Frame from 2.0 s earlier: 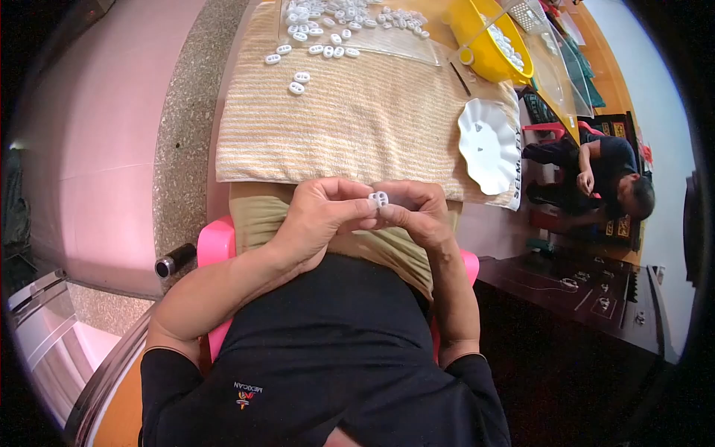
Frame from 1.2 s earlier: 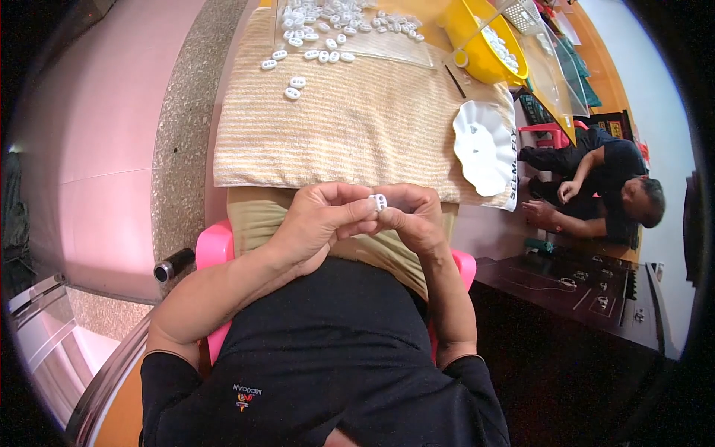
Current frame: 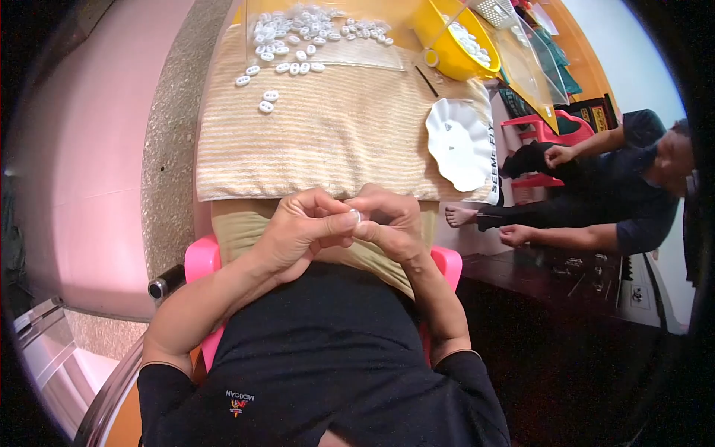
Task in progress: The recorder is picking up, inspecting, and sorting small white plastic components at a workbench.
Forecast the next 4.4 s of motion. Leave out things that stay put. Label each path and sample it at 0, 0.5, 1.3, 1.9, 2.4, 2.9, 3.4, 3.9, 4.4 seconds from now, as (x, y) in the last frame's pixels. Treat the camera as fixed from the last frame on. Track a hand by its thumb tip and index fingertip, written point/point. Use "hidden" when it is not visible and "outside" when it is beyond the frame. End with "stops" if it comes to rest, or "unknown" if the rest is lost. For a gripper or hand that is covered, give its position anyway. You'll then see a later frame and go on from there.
white oval cord lock shell: (355, 217) (362, 192) hidden hidden hidden hidden hidden hidden hidden
left hand: (350, 217)/(347, 213) (347, 205)/(337, 205) (349, 211)/(343, 213) (350, 210)/(342, 213) (352, 214)/(343, 215) (348, 214)/(344, 215) (350, 213)/(344, 214) (349, 218)/(342, 219) (413, 194)/(407, 194)
right hand: (353, 230)/(347, 205) (362, 199)/(361, 189) (474, 51)/(472, 42) (457, 123)/(458, 116) (453, 148)/(452, 143) (456, 149)/(458, 145) (453, 150)/(453, 143) (456, 150)/(455, 147) (467, 150)/(466, 146)

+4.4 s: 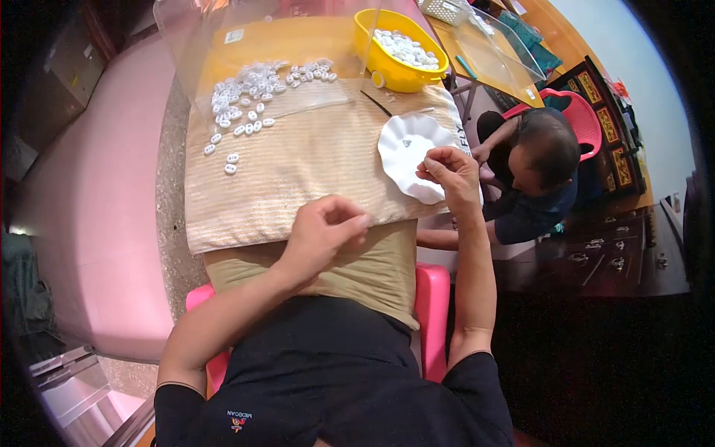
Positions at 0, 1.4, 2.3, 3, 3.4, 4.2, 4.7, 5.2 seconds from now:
left hand: (367, 220)/(363, 220) (413, 172)/(410, 176) (400, 179)/(398, 173) stops
right hand: (429, 160)/(428, 156) (426, 172)/(430, 166) (423, 151)/(415, 141) (424, 143)/(422, 142) (428, 146)/(425, 139) (414, 150)/(411, 138) (408, 143)/(407, 138) (423, 155)/(424, 149)

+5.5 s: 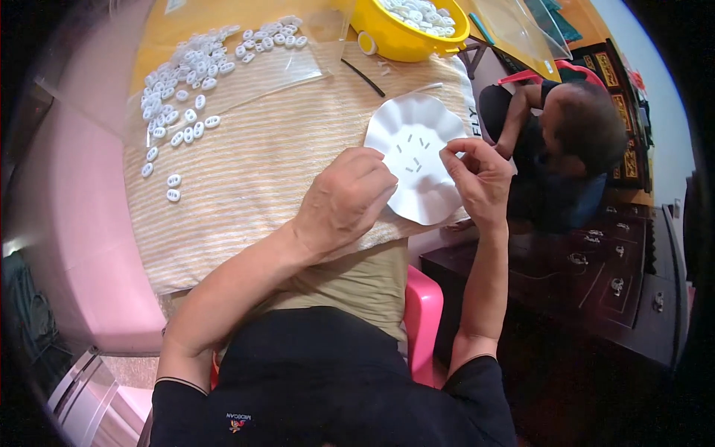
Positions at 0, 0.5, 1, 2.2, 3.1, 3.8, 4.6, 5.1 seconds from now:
small translucent plastic insert: hidden hidden hidden hidden (319, 178) (327, 204) (324, 203) (319, 199)
left hand: (387, 191)/(389, 183) (377, 179)/(382, 170) (291, 129)/(292, 112) (264, 146)/(263, 135) (313, 187)/(319, 185) (319, 205)/(325, 193) (320, 205)/(324, 197) (313, 201)/(318, 192)
right hand: (446, 154)/(449, 149) (458, 164)/(461, 159) (465, 170)/(468, 166) (273, 48)/(277, 48) (326, 185)/(323, 176) (425, 160)/(428, 152) (426, 178)/(427, 167) (377, 191)/(375, 189)

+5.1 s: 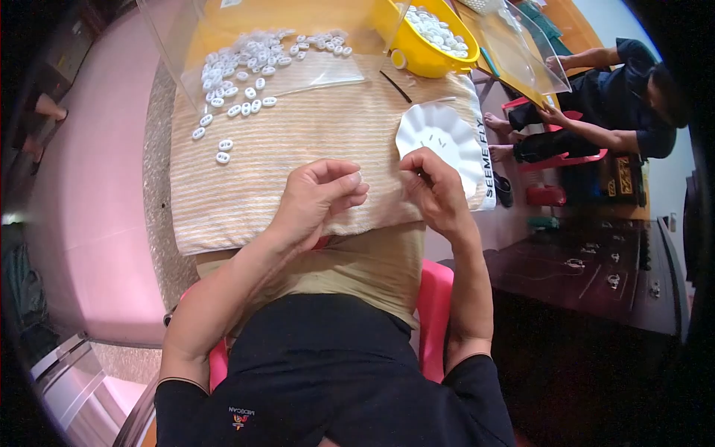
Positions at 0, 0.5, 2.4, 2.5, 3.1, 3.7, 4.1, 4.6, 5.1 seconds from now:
small translucent plastic insert: (357, 175) (361, 177) (362, 186) (363, 184) (361, 171) (334, 150) (331, 147) (317, 138) (313, 135)
left hand: (353, 176)/(356, 170) (355, 179)/(359, 172) (361, 188)/(363, 181) (361, 187)/(364, 182) (354, 174)/(358, 167) (329, 152)/(333, 146) (326, 148)/(329, 143) (312, 142)/(313, 134) (307, 139)/(308, 130)
right hand: (405, 174)/(403, 171) (374, 180)/(373, 178) (370, 185)/(367, 190) (371, 185)/(368, 190) (380, 167)/(376, 168) (349, 63)/(349, 61) (352, 72)/(350, 70) (350, 119)/(345, 113) (360, 122)/(357, 112)

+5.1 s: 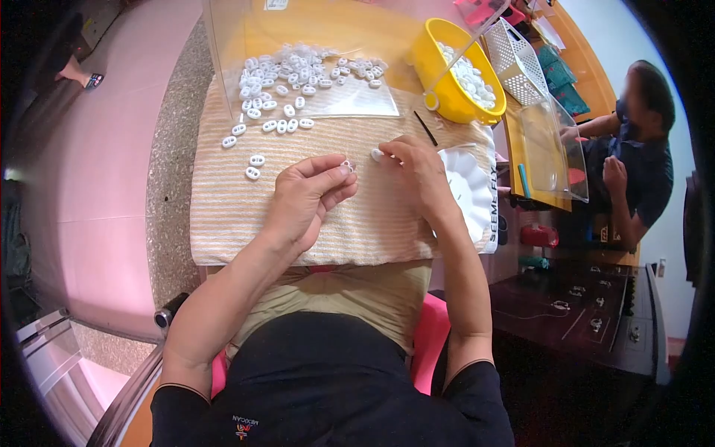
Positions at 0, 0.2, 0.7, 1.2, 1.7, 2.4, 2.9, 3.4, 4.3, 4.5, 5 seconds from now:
small translucent plastic insert: (347, 167) (348, 166) (348, 167) (348, 168) (348, 168) (353, 175) (355, 183) stops
white oval cord lock shell: (377, 154) (376, 156) (375, 161) hidden hidden hidden hidden (374, 180) stops
right hand: (389, 158)/(387, 148) (382, 160)/(382, 153) (380, 162)/(379, 155) (389, 163)/(378, 157) (387, 169)/(374, 159) (368, 178)/(366, 175) (369, 184)/(367, 180) (374, 189)/(371, 173) stops

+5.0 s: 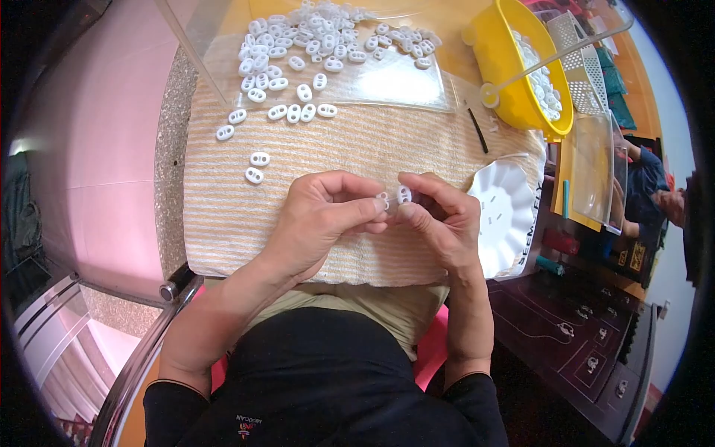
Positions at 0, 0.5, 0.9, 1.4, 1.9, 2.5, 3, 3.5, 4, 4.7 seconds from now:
small translucent plastic insert: (384, 201) (386, 202) (386, 203) (389, 206) (396, 214) hidden hidden hidden hidden hidden
white oval cord lock shell: (403, 196) (398, 201) (397, 203) (398, 205) (406, 216) (404, 231) (544, 148) hidden hidden hidden
right hand: (400, 208)/(400, 182) (397, 213)/(394, 187) (395, 215)/(393, 190) (394, 220)/(392, 191) (403, 231)/(399, 198) (399, 247)/(397, 219) (541, 155)/(545, 145) (431, 87)/(433, 72) (385, 58)/(389, 53) (390, 162)/(386, 151)

